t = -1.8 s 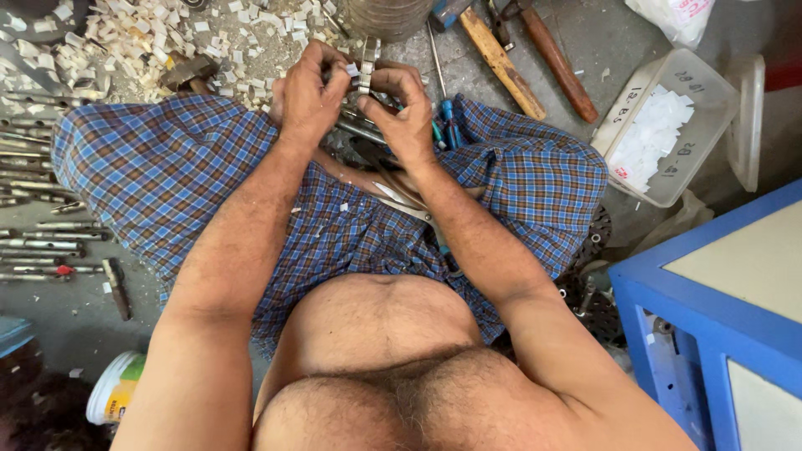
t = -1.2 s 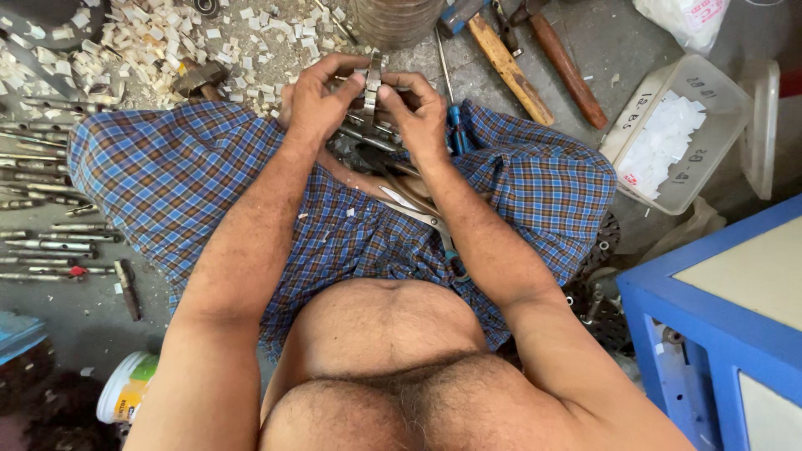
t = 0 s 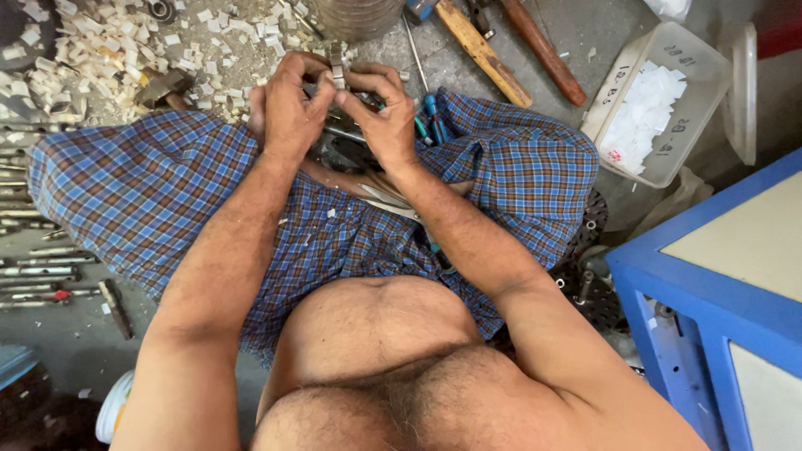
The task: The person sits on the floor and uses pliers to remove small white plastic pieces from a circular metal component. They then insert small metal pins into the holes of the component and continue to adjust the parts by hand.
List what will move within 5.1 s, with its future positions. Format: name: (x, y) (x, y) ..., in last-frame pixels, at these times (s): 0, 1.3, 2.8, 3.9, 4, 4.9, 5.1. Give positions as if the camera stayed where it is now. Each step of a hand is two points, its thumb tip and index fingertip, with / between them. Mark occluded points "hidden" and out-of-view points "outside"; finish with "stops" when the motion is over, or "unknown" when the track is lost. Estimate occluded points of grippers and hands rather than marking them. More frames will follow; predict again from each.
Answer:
slotted circular metal stator core: (337, 75) (345, 94) stops
left hand: (328, 79)/(321, 74) (339, 92)/(338, 80) (324, 86)/(316, 80) (346, 114)/(340, 82) (345, 114)/(341, 80) (329, 98)/(332, 75) (334, 91)/(333, 72)
right hand: (339, 99)/(347, 80) (355, 84)/(351, 86) (354, 99)/(353, 80) (352, 88)/(356, 84) stops

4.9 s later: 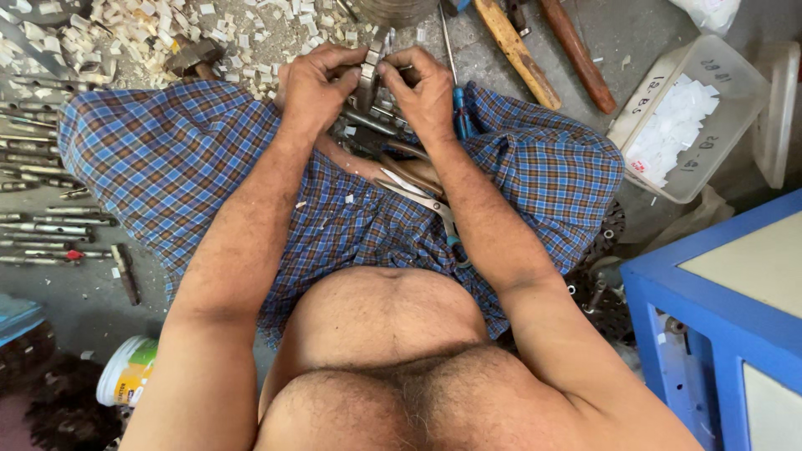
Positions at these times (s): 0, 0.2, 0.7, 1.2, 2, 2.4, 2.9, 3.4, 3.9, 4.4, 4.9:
left hand: (357, 74)/(362, 51) (361, 68)/(362, 48) (366, 73)/(367, 54) (359, 63)/(361, 50) (344, 68)/(349, 43) (344, 40)/(340, 34) (330, 30)/(342, 34) (337, 35)/(347, 32) (372, 65)/(368, 46) (362, 63)/(363, 43) (349, 61)/(347, 56)
right hand: (382, 67)/(389, 67) (383, 68)/(388, 66) (389, 65)/(392, 65) (378, 74)/(383, 69) (380, 70)/(388, 58) (368, 83)/(372, 51) (372, 59)/(380, 34) (376, 59)/(387, 35) (383, 55)/(390, 53) (381, 64)/(383, 60) (381, 73)/(387, 61)

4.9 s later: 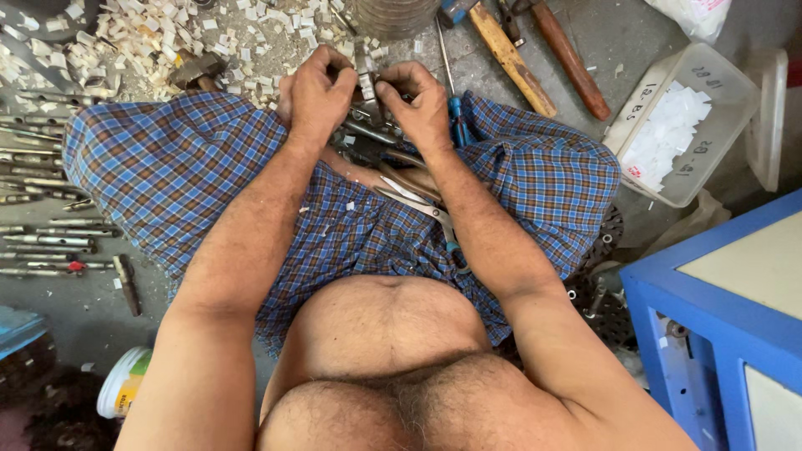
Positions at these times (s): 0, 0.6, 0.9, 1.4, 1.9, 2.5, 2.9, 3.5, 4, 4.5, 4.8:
left hand: (350, 74)/(349, 68) (368, 71)/(370, 57) (369, 71)/(368, 62) (366, 67)/(368, 55) (356, 63)/(351, 60) (364, 73)/(371, 60) (366, 71)/(368, 62) (340, 61)/(349, 50) (364, 76)/(368, 60) (355, 59)/(358, 54) (364, 63)/(362, 58)
right hand: (382, 85)/(388, 73) (385, 80)/(388, 67) (387, 79)/(389, 74) (382, 80)/(385, 74) (364, 114)/(380, 71) (385, 84)/(387, 78) (382, 82)/(381, 80) (376, 90)/(381, 69) (383, 78)/(385, 78) (359, 105)/(366, 74) (381, 76)/(385, 71)

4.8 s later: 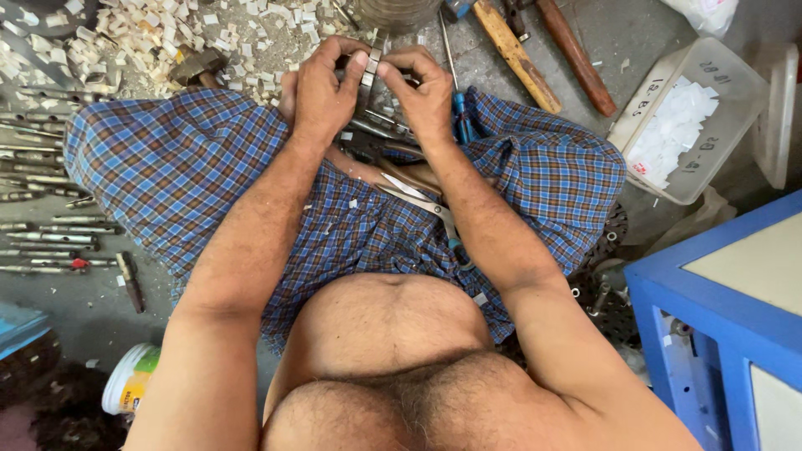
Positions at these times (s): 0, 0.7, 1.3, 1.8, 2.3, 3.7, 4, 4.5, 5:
right hand: (381, 69)/(385, 64) (370, 79)/(375, 57) (382, 59)/(382, 57) (363, 94)/(375, 58) (382, 77)/(383, 59) (384, 68)/(384, 64) (376, 75)/(379, 71) (365, 86)/(376, 70) (369, 87)/(376, 65)

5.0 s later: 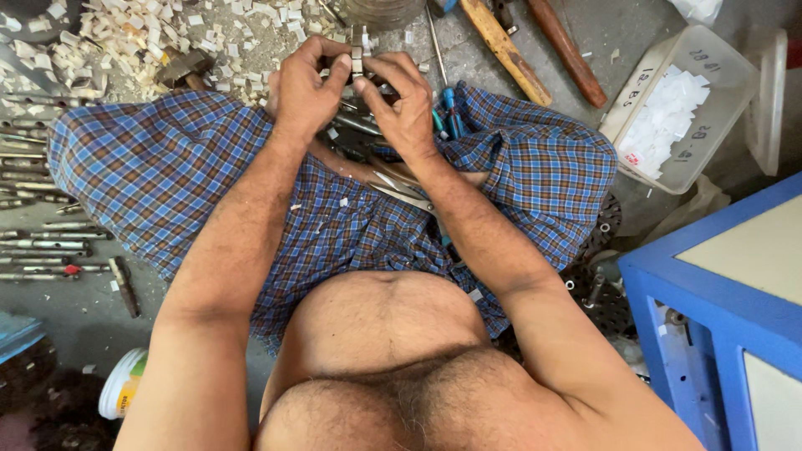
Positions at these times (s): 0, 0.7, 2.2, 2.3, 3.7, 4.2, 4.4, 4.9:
slotted circular metal stator core: (357, 65) (362, 66) (318, 46) (312, 48) (281, 48) (279, 39) (300, 50) (301, 58)
green-handled needle-nose pliers: (436, 120) (436, 120) (385, 72) (384, 77) (368, 84) (391, 114) (375, 84) (379, 83)
left hand: (349, 58)/(347, 50) (353, 60)/(349, 55) (311, 50)/(300, 32) (312, 54)/(294, 31) (289, 49)/(264, 42) (255, 31)/(236, 8) (275, 46)/(257, 9) (316, 63)/(288, 31)
right hand: (360, 83)/(366, 61) (356, 89)/(369, 60) (373, 103)/(391, 82) (370, 108)/(395, 95) (344, 111)/(375, 106) (365, 146)/(381, 128) (355, 122)/(371, 101) (355, 114)/(390, 112)

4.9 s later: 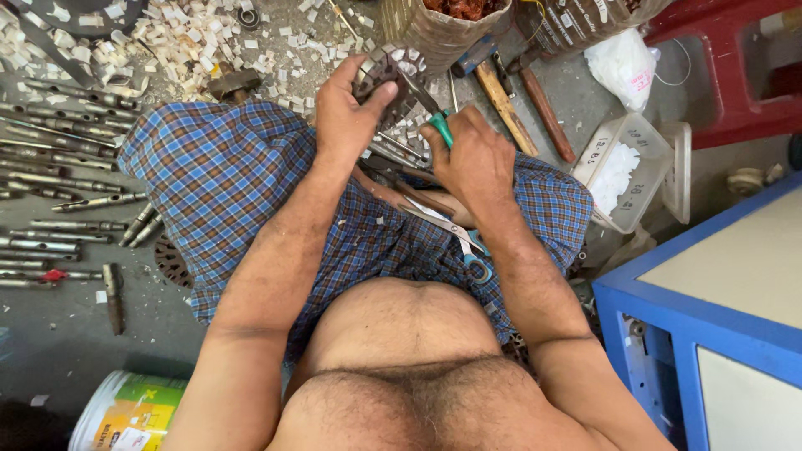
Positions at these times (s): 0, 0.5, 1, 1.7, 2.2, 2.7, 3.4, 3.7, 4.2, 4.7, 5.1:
slotted circular metal stator core: (385, 85) (369, 73) (376, 80) (375, 81) (378, 82) (380, 84) (381, 78) (385, 79) (373, 73) (380, 78) (382, 81)
green-handled needle-nose pliers: (436, 115) (446, 120) (432, 112) (429, 117) (436, 119) (439, 117) (452, 109) (447, 113) (459, 113) (451, 114) (448, 118)
left hand: (396, 91)/(380, 64) (376, 71)/(362, 50) (385, 81)/(375, 59) (380, 78)/(365, 64) (381, 77)/(364, 55) (384, 79)/(361, 36) (384, 78)/(357, 28) (393, 84)/(373, 41) (373, 70)/(353, 36) (387, 79)/(376, 51) (390, 84)/(379, 57)
right hand: (425, 133)/(449, 136) (435, 143)/(449, 130) (422, 131)/(444, 127) (420, 136)/(436, 141) (427, 137)/(445, 145) (429, 131)/(448, 137) (438, 126)/(455, 122) stops

